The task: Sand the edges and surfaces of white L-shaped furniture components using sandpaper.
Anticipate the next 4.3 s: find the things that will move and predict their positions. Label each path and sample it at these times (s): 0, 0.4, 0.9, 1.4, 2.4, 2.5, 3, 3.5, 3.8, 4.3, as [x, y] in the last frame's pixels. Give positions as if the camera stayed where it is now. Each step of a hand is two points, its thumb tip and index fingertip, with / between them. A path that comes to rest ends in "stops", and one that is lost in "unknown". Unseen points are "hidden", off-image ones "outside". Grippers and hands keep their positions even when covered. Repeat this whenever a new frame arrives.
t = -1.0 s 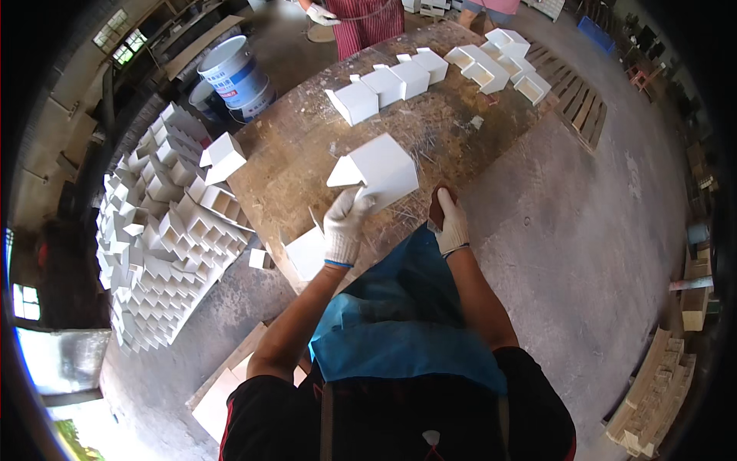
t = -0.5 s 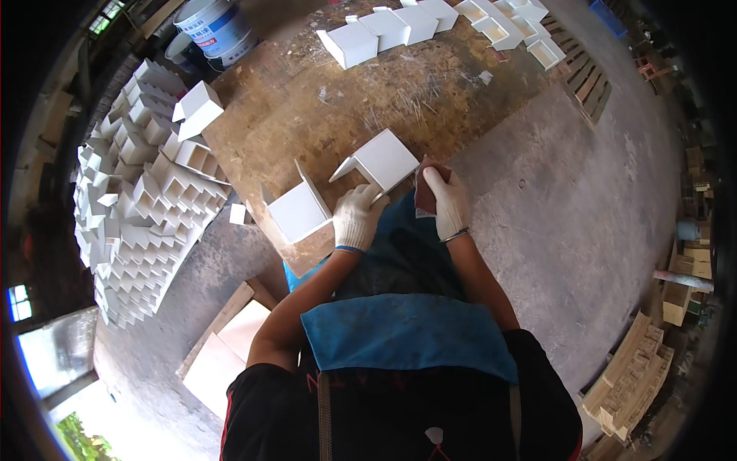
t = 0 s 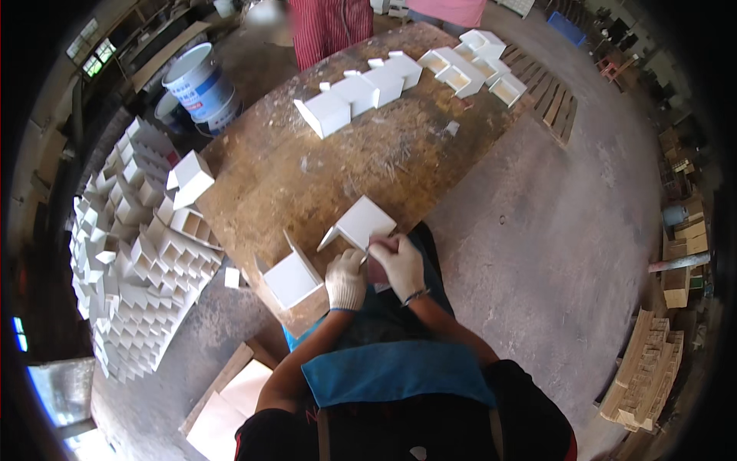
reddish-brown sandpaper: [379, 258] [383, 246] [398, 199] stops
right hand: [373, 245]/[385, 244] [377, 236]/[389, 234] [391, 191]/[403, 197] [386, 195]/[398, 199] stops

